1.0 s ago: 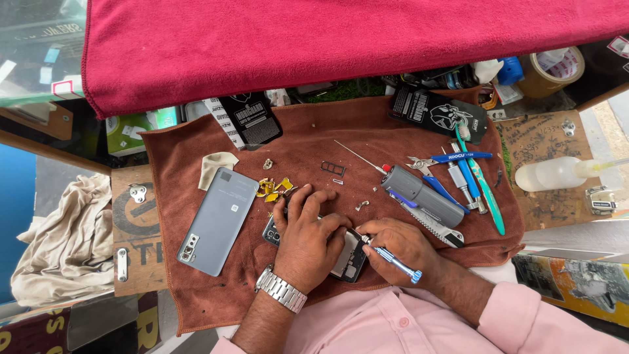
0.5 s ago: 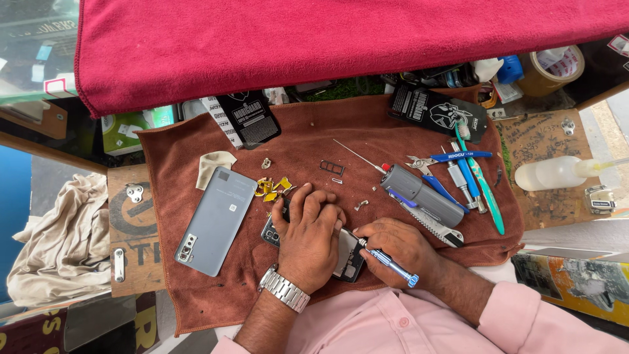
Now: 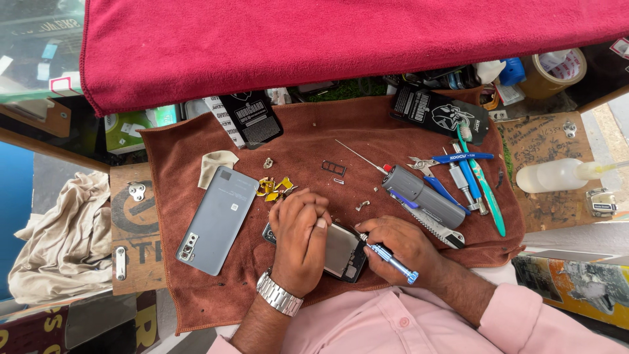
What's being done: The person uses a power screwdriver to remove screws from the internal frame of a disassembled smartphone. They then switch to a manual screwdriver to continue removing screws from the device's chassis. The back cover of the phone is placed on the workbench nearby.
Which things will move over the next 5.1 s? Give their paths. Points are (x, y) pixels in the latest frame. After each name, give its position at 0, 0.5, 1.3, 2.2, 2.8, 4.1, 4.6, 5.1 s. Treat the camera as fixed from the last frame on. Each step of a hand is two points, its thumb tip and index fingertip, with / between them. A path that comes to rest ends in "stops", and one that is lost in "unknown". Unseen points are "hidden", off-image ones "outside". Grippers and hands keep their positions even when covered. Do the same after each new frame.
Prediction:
blue manual screwdriver: (391, 261) (389, 258) (380, 254) (387, 253) (420, 234) (377, 199) stops
left hand: (321, 222)/(326, 218) (172, 293)/(176, 307) (204, 345)/(195, 348) (192, 341)/outside (231, 291)/(214, 288) (295, 218)/(273, 187) (242, 216)/(215, 190) (242, 223)/(199, 199)
right hand: (367, 253)/(370, 241) (365, 254)/(369, 244) (356, 251)/(360, 240) (360, 244)/(357, 228) (411, 219)/(380, 213) (373, 213)/(365, 172) (362, 201)/(350, 175) (399, 191)/(403, 169)

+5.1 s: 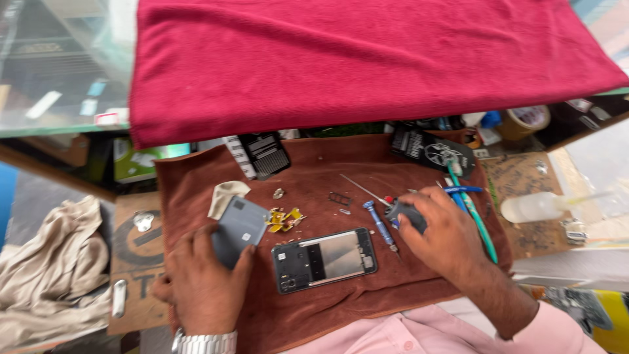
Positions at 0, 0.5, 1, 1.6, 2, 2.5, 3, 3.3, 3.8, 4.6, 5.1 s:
gray power screwdriver: (418, 222) (421, 222) (427, 230) (433, 219) (423, 227) (422, 225) (415, 223) (414, 221) (411, 221) (490, 213) (438, 233)
gray phone back cover: (231, 242) (236, 241) (234, 240) (235, 240) (237, 239) (236, 239) (237, 238) (235, 238) (239, 241) (242, 238) (265, 243)
left hand: (251, 252)/(211, 228) (254, 254)/(213, 232) (255, 252)/(213, 228) (254, 249)/(212, 227) (254, 250)/(211, 229) (254, 250)/(212, 228) (253, 249)/(213, 228) (254, 249)/(212, 228) (250, 252)/(210, 232) (244, 250)/(203, 234) (259, 166)/(211, 148)
right hand: (401, 220)/(404, 201) (423, 200)/(418, 194) (422, 247)/(434, 215) (429, 231)/(440, 210) (409, 245)/(428, 213) (411, 236)/(426, 212) (402, 240)/(422, 212) (405, 239)/(423, 212) (410, 242)/(416, 211) (480, 230)/(496, 208) (431, 250)/(444, 226)

